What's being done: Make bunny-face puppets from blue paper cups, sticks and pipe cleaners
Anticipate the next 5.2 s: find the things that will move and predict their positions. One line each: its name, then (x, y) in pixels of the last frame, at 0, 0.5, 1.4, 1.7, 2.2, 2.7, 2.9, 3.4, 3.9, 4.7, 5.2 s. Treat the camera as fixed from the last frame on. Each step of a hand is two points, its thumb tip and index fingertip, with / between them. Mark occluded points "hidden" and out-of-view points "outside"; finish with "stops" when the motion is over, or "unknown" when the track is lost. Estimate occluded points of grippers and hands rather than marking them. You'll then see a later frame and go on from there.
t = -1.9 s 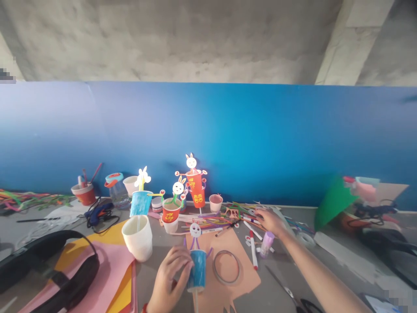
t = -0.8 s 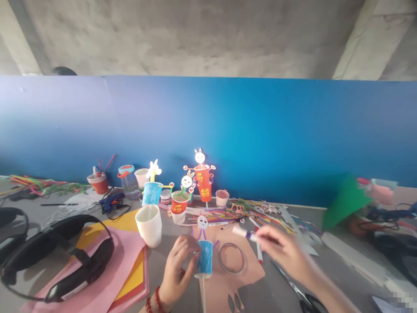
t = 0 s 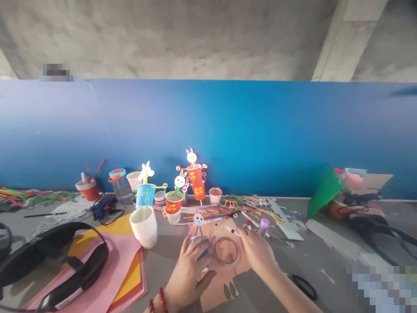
blue cup bunny puppet with purple arms: (201, 247) (204, 252) (204, 253) (204, 253) (211, 257) (211, 247) stops
small white paper paw cutout: hidden hidden hidden hidden hidden (238, 232) (238, 234) (225, 260) (226, 264) hidden hidden
left hand: (212, 271)/(216, 263) (200, 252)/(204, 248) (192, 242)/(195, 238) (199, 240)/(202, 232) (223, 219)/(224, 227) (235, 212)/(233, 209) (233, 221)/(234, 226) (225, 259)/(219, 266) (225, 273)/(224, 268) (217, 272)/(224, 276) (218, 269)/(223, 274)
right hand: (247, 239)/(237, 235) (231, 217)/(233, 212) (227, 208)/(228, 206) (233, 215)/(235, 209) (233, 220)/(234, 215) (241, 234)/(239, 238) (242, 237)/(240, 243) (228, 260)/(229, 263) (233, 271)/(232, 279) (244, 273)/(230, 262) (264, 233)/(270, 227)

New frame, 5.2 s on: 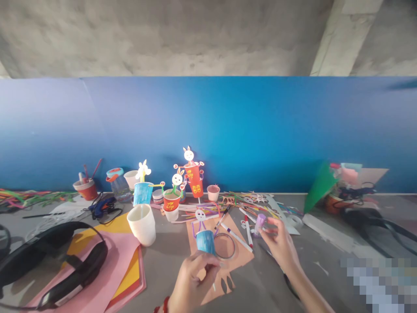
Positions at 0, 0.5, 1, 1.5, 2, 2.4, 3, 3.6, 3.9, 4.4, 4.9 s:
purple and white glue stick: (260, 225) (239, 255) (232, 262) (256, 253) (242, 257) (238, 265) (237, 272) stops
purple glue cap: (261, 219) (231, 240) (209, 239) (203, 278) (205, 289) (208, 291) (211, 304) (211, 306) (209, 300) (210, 302) (212, 302)
small white paper paw cutout: hidden hidden hidden (214, 253) (216, 260) (220, 263) stops
left hand: (214, 264)/(219, 269) (215, 252)/(223, 251) (205, 214)/(205, 216) (205, 261)/(213, 260) (208, 273)/(217, 270) (215, 281)/(224, 276) (219, 262)/(219, 273) (220, 261)/(218, 277) (219, 259)/(218, 275) (221, 260)/(219, 279) (220, 259)/(222, 278)
right hand: (261, 228)/(266, 223) (240, 251)/(235, 257) (230, 268)/(229, 259) (253, 255)/(250, 250) (241, 257)/(240, 257) (236, 267)/(236, 271) (235, 270)/(233, 274) (237, 265)/(235, 269) (237, 266)/(237, 271) (239, 267)/(236, 272) (236, 266)/(234, 272)

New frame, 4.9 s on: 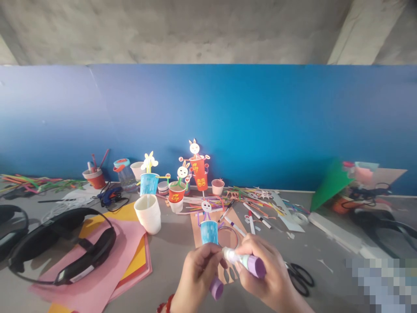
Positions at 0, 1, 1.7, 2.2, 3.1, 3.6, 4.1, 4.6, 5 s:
blue cup bunny puppet with purple arms: (209, 233) (209, 233) (209, 233) (209, 233) (209, 233) (209, 233) (210, 238) (215, 248) (216, 257)
purple and white glue stick: (244, 261) (249, 260) (244, 260) (245, 249) (249, 249) (245, 242) (233, 225) (233, 226) (232, 223)
purple glue cap: (217, 290) (214, 285) (216, 288) (212, 292) (203, 273) (188, 233) (198, 233) (205, 242) (207, 245)
small white paper paw cutout: (225, 253) (223, 253) (223, 257) (225, 258) (228, 239) (224, 231) (213, 215) stops
left hand: (224, 250)/(225, 268) (222, 250)/(222, 264) (225, 251)/(226, 266) (222, 253)/(222, 270) (210, 241)/(214, 254) (194, 220)/(193, 220) (204, 216)/(203, 219) (209, 219)/(208, 220) (213, 222)/(212, 222)
right hand: (241, 257)/(239, 263) (244, 256)/(243, 259) (239, 256)/(241, 262) (242, 247)/(245, 254) (231, 237)/(236, 246) (227, 228)/(231, 233) (215, 213)/(220, 216) (212, 216)/(217, 219) (211, 214)/(216, 217)

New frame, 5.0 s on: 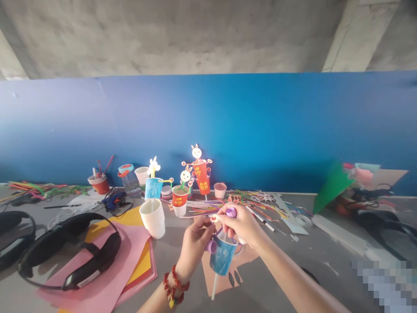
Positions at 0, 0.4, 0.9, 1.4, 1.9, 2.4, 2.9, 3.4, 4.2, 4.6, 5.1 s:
purple and white glue stick: (236, 224) (234, 223) (231, 221) (250, 219) (256, 232) (258, 240) (267, 240) (237, 246) stops
purple glue cap: (212, 247) (212, 247) (210, 247) (205, 246) (204, 243) (202, 241) (202, 242) (206, 247) stops
small white paper paw cutout: (214, 218) (213, 218) (212, 220) (207, 219) (203, 218) (202, 217) (202, 217) (205, 221) stops
left hand: (217, 224)/(216, 224) (218, 225)/(216, 225) (215, 221)/(214, 228) (210, 221)/(208, 229) (206, 219)/(205, 225) (205, 218)/(204, 224) (205, 218)/(205, 224) (209, 222)/(209, 227) (210, 222)/(209, 225) (209, 222)/(210, 229) (209, 222)/(212, 227)
right hand: (215, 216)/(220, 219) (216, 216)/(219, 219) (215, 217)/(218, 220) (235, 211)/(235, 212) (239, 223)/(239, 219) (242, 224)/(235, 221) (247, 225)/(244, 218) (224, 249)/(228, 215) stops

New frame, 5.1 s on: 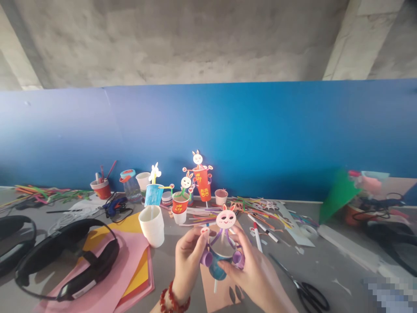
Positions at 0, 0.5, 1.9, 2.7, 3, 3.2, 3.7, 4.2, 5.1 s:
blue cup bunny puppet with purple arms: (220, 264) (221, 264) (223, 264) (223, 258) (224, 262) (224, 258) (218, 255) (218, 255) (221, 256)
purple and white glue stick: (238, 259) (239, 260) (234, 254) (255, 250) (245, 254) (241, 262) (238, 273) (285, 242) (287, 239)
purple glue cap: (207, 259) (207, 261) (200, 253) (199, 259) (210, 267) (219, 268) (224, 275) (284, 234) (289, 234)
left hand: (209, 232)/(213, 237) (208, 234)/(210, 238) (208, 233)/(202, 240) (204, 249)/(201, 254) (215, 236)/(215, 245) (224, 239)/(224, 248) unknown
right hand: (226, 259)/(229, 227) (227, 260)/(230, 226) (225, 258)/(225, 228) (242, 228)/(240, 239) (254, 225)/(251, 245) (253, 233)/(246, 253) (246, 250)/(242, 270) (271, 229)/(279, 242) (273, 234)/(275, 236)

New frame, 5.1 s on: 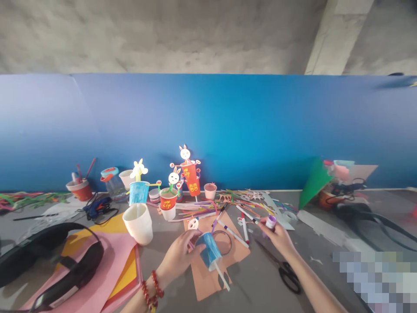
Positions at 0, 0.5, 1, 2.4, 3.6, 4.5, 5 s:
blue cup bunny puppet with purple arms: (208, 249) (209, 255) (182, 253) (187, 241) (187, 241) (182, 233) (179, 233)
thin clear tape roll: (221, 243) (221, 243) (220, 245) (213, 238) (212, 250) (214, 266) (214, 266)
left hand: (202, 245)/(203, 238) (201, 245)/(204, 248) (182, 233)/(187, 239) (214, 251)/(219, 255) (210, 253)/(211, 259) (194, 247)/(197, 249) (178, 240)/(183, 244)
right hand: (258, 223)/(259, 224) (264, 225)/(267, 214) (231, 257)/(224, 255) (225, 247)/(226, 253) (221, 254)/(220, 262) (212, 248)/(204, 234) unknown

